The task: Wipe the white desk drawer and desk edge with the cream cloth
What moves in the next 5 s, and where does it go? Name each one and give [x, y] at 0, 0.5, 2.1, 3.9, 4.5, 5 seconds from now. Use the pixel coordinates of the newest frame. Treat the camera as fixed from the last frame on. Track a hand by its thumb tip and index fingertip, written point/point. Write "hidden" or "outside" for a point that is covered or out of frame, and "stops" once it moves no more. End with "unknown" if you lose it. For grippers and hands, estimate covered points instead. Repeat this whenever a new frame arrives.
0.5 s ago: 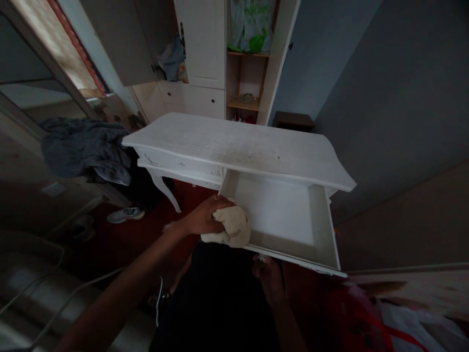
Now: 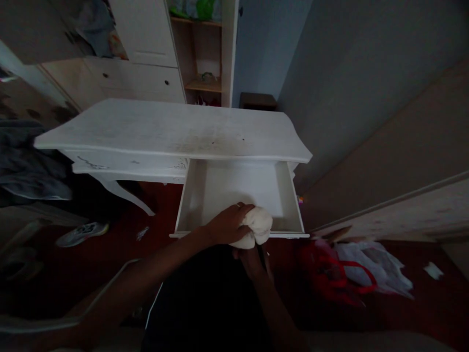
cream cloth: [254, 227] [301, 221] [234, 182] [271, 173] [275, 183] [276, 210]
left hand: [249, 226]/[258, 209] [294, 217]/[309, 206] [232, 173]/[241, 167] [261, 160]/[256, 158] [277, 175]/[279, 168] [279, 211]/[286, 202]

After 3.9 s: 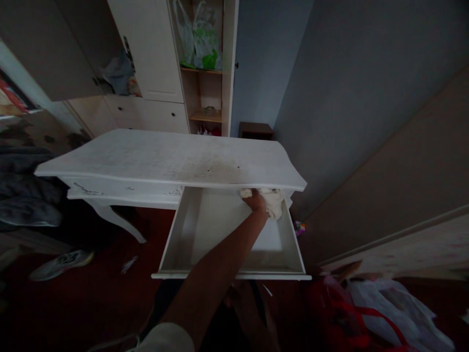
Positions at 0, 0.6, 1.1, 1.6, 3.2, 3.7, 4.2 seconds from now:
cream cloth: [268, 200] [272, 212] [275, 244] [276, 260] [219, 204] [262, 211] [264, 247]
left hand: [257, 187]/[253, 185] [274, 204]/[275, 196] [277, 246]/[284, 235] [294, 251]/[282, 252] [212, 209]/[217, 191] [263, 220]/[272, 202] [260, 251]/[275, 238]

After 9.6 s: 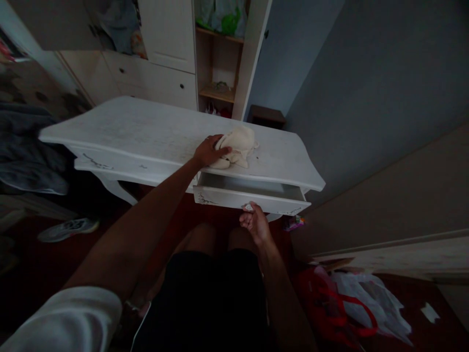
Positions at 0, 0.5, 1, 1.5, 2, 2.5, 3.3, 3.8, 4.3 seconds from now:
cream cloth: [236, 148] [235, 148] [236, 149] [235, 149] [239, 174] [209, 190] [245, 193] [260, 194] [276, 195]
white desk drawer: [251, 196] [249, 189] stops
left hand: [230, 149]/[224, 138] [230, 149]/[225, 138] [230, 149]/[224, 137] [228, 152]/[224, 139] [228, 176]/[228, 163] [201, 192]/[195, 189] [248, 192]/[240, 188] unknown
right hand: [251, 202]/[246, 207] [250, 186]/[246, 191] [250, 182]/[246, 187] [249, 181]/[245, 186] [249, 183]/[250, 189] [264, 195]/[260, 198] [297, 156]/[299, 161] stops

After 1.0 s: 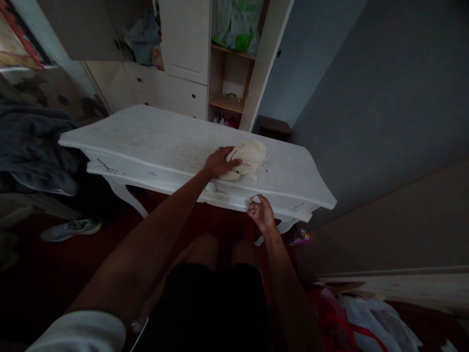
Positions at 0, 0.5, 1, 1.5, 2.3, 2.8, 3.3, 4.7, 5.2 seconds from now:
cream cloth: [245, 161] [245, 161] [249, 187] [217, 201] [253, 206] [268, 208] [285, 211] [243, 221] [210, 197]
left hand: [240, 161]/[235, 148] [238, 164]/[234, 150] [238, 188]/[238, 176] [210, 203]/[203, 199] [255, 205]/[247, 200] unknown
right hand: [258, 194]/[254, 199] [257, 193]/[253, 199] [257, 196]/[258, 202] [274, 210]/[268, 213] [308, 171]/[309, 177] [311, 174]/[310, 177] stops

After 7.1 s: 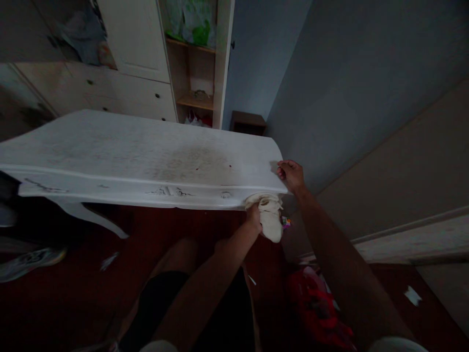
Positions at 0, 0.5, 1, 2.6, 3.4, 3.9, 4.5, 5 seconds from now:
cream cloth: hidden hidden [171, 208] hidden [233, 165] stops

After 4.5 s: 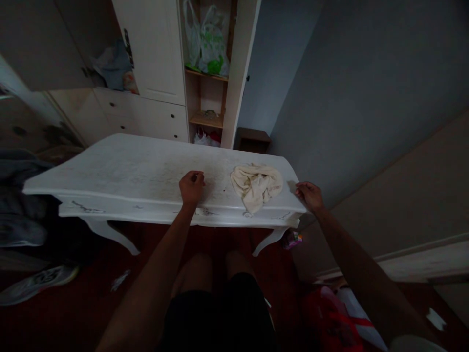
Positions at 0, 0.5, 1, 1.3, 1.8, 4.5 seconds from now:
cream cloth: [256, 186] [256, 186] [256, 186] [256, 186] [256, 186] [247, 191]
white desk drawer: [245, 214] [245, 214] [245, 214] [247, 216] [250, 242] hidden
left hand: [201, 175]/[204, 175] [211, 206]/[216, 212] [244, 214]/[251, 221] [246, 217]/[253, 223] [255, 263]/[261, 274] unknown
right hand: [297, 183]/[296, 187] [297, 185]/[296, 187] [300, 184]/[299, 185] [300, 183]/[299, 185] [301, 184]/[300, 185] [251, 188]/[250, 181]

